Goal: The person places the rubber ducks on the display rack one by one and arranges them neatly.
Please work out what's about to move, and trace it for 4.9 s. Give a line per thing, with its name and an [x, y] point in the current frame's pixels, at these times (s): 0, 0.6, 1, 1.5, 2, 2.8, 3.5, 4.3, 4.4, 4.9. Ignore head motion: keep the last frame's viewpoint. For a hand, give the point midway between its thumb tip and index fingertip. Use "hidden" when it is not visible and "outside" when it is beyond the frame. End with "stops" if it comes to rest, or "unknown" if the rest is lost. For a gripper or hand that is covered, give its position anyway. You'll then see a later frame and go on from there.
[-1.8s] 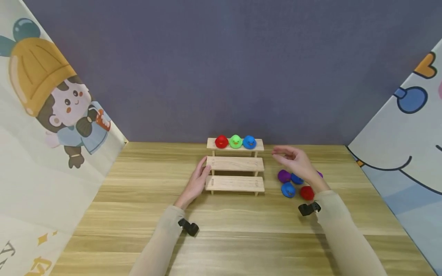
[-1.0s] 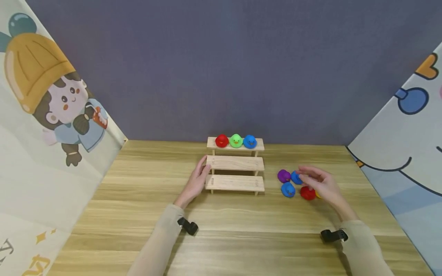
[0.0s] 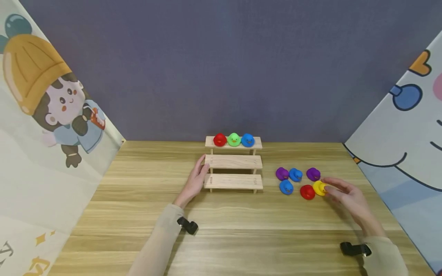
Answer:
yellow rubber duck: [320, 188] [321, 190] [321, 190] [322, 190] [323, 181] [300, 170] [276, 161] [264, 161] [262, 161] [256, 159]
right hand: [328, 185] [326, 189] [325, 191] [326, 189] [330, 180] [309, 168] [283, 159] [269, 158] [267, 158] [261, 157]

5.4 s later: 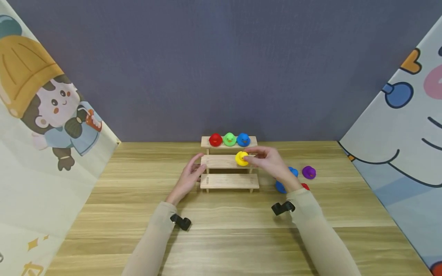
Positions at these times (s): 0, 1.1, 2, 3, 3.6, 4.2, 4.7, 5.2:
yellow rubber duck: [242, 159] [222, 160] [217, 159] stops
right hand: [246, 156] [224, 156] [217, 157] [223, 156] [234, 158] [249, 161] [270, 168] [291, 174]

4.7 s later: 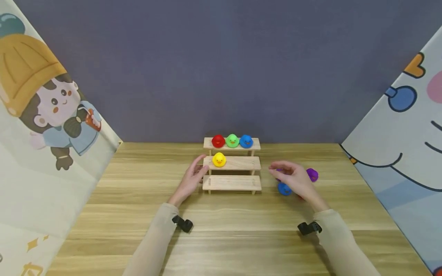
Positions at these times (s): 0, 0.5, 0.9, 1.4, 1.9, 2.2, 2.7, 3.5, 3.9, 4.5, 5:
red rubber duck: [306, 193] [306, 193] [306, 193] [306, 193] [304, 194] [305, 194] [304, 194] [303, 188] [296, 181] [278, 174] [263, 168]
right hand: [273, 169] [294, 175] [306, 178] [310, 182] [309, 188] [308, 190] [308, 192] [308, 186] [301, 179] [283, 172] [267, 166]

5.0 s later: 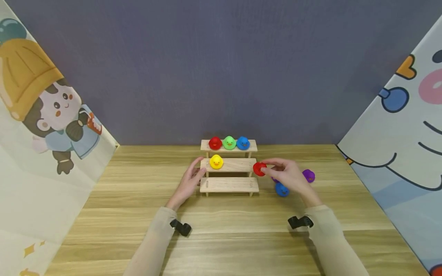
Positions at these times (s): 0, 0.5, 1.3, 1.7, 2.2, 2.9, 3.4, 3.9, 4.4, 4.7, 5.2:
red rubber duck: [260, 169] [243, 164] [233, 162] stops
right hand: [264, 167] [246, 162] [235, 159] [233, 160] [231, 160] [232, 160] [241, 157] [255, 159] [271, 164] [276, 169] [284, 179]

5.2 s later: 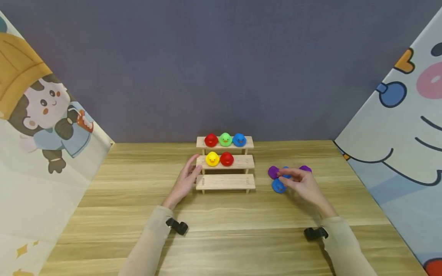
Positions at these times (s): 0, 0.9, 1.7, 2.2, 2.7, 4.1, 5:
blue rubber duck: [279, 186] [277, 186] [278, 185] [277, 184] [275, 179] [258, 164] [246, 160]
right hand: [281, 177] [285, 185] [285, 185] [283, 182] [280, 176] [263, 162] [251, 157]

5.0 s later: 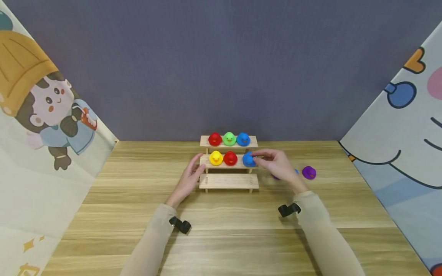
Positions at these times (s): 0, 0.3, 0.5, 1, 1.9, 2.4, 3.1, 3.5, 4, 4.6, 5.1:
right hand: [255, 157] [253, 157] [250, 158] [248, 158] [252, 156] [259, 158] [274, 162] [285, 165] [298, 167] [312, 167] [313, 168]

